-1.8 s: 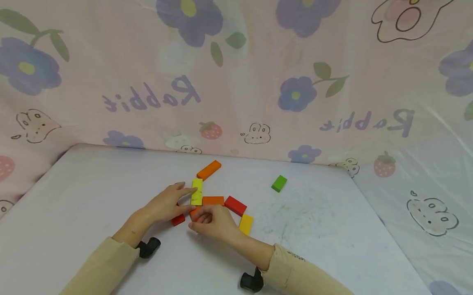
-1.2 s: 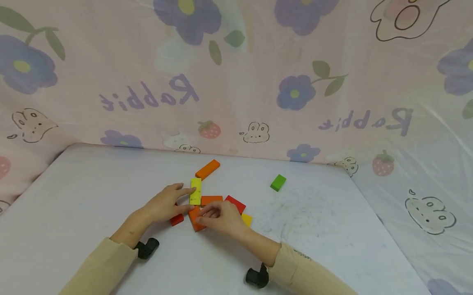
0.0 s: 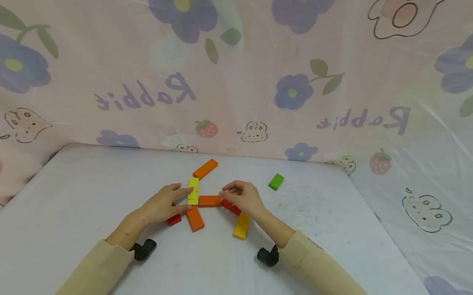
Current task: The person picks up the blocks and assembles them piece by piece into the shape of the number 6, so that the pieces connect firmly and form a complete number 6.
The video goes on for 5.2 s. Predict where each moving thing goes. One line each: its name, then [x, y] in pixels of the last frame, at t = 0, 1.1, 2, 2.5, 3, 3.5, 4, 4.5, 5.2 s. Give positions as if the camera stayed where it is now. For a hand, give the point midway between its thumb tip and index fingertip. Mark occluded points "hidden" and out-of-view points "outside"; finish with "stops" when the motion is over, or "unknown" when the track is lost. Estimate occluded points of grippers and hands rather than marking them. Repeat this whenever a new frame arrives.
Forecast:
green block: [276, 182] [276, 182] [276, 182] [277, 181] [276, 181] [271, 186] [266, 193] [257, 193] [245, 197]
right hand: [223, 193] [258, 188] [279, 182] [281, 180] [279, 181] [273, 186] [268, 193] [259, 193] [246, 198]

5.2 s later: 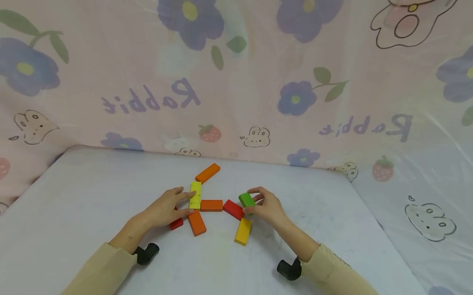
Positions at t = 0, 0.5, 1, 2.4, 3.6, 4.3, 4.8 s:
green block: [248, 202] [238, 210] [228, 219] [212, 238] [208, 242] stops
right hand: [248, 202] [237, 211] [226, 221] [210, 241] [204, 244] [221, 228] [231, 223]

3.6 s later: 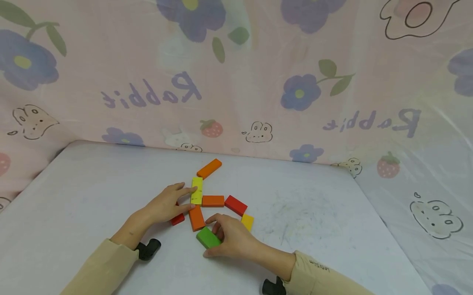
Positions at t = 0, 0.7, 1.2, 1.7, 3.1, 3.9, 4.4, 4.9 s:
red block: [177, 219] [177, 219] [177, 219] [177, 219] [173, 215] [177, 218] [194, 222] [209, 223]
right hand: [206, 241] [222, 225] [233, 220] [241, 216] stops

